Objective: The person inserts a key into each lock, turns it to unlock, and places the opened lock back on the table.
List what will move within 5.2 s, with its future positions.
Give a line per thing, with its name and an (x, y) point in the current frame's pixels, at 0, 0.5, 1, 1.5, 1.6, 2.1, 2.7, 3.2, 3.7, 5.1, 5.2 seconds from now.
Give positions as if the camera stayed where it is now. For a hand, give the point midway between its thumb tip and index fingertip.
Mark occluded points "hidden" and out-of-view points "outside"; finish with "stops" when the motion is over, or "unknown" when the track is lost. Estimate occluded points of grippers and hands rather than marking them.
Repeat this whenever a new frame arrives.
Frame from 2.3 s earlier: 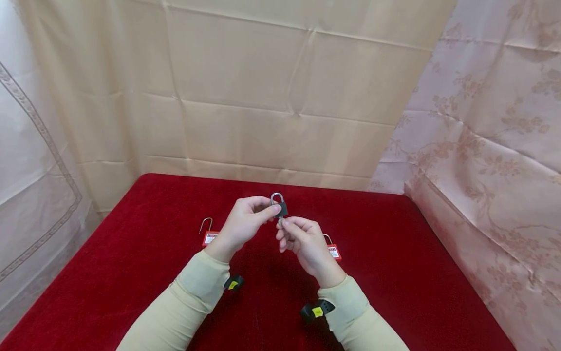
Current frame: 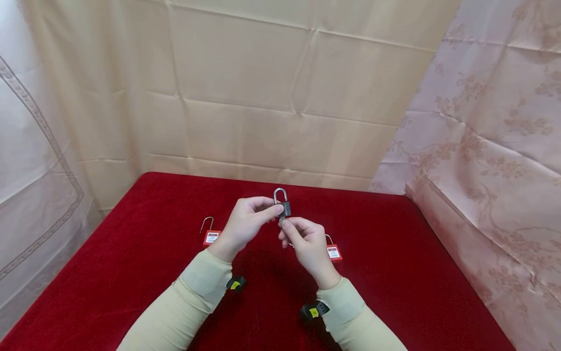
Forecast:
black padlock: (283, 206) (284, 207) (283, 205) (281, 204) (282, 205) (287, 210) (293, 217) (295, 222) (295, 222) (300, 232) (300, 232)
small silver key: (283, 220) (283, 221) (283, 221) (279, 219) (280, 220) (285, 225) (289, 231) (291, 237) (290, 237) (292, 246) (292, 246)
left hand: (283, 207) (285, 209) (284, 208) (282, 207) (282, 208) (288, 214) (293, 220) (295, 225) (295, 225) (299, 234) (299, 234)
right hand: (282, 226) (282, 225) (285, 224) (291, 225) (294, 224) (304, 214) (305, 210) (303, 213) (302, 215) (306, 218) (305, 219)

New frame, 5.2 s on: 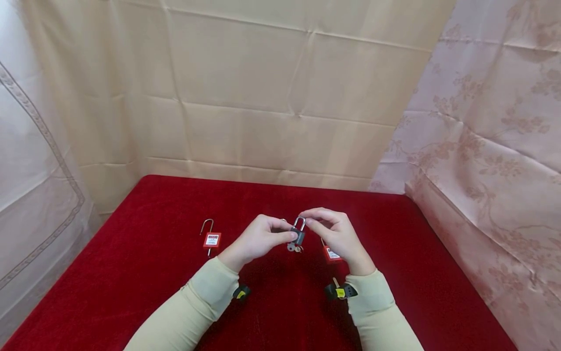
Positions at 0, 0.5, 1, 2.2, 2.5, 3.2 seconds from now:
black padlock: (299, 233) (299, 238) (299, 239) (290, 225) (285, 220) (266, 215)
small silver key: (291, 247) (292, 249) (293, 251) (286, 238) (281, 232) (265, 227)
left hand: (298, 235) (300, 238) (299, 240) (291, 227) (286, 221) (268, 216)
right hand: (304, 219) (302, 220) (300, 221) (313, 204) (314, 203) (305, 200)

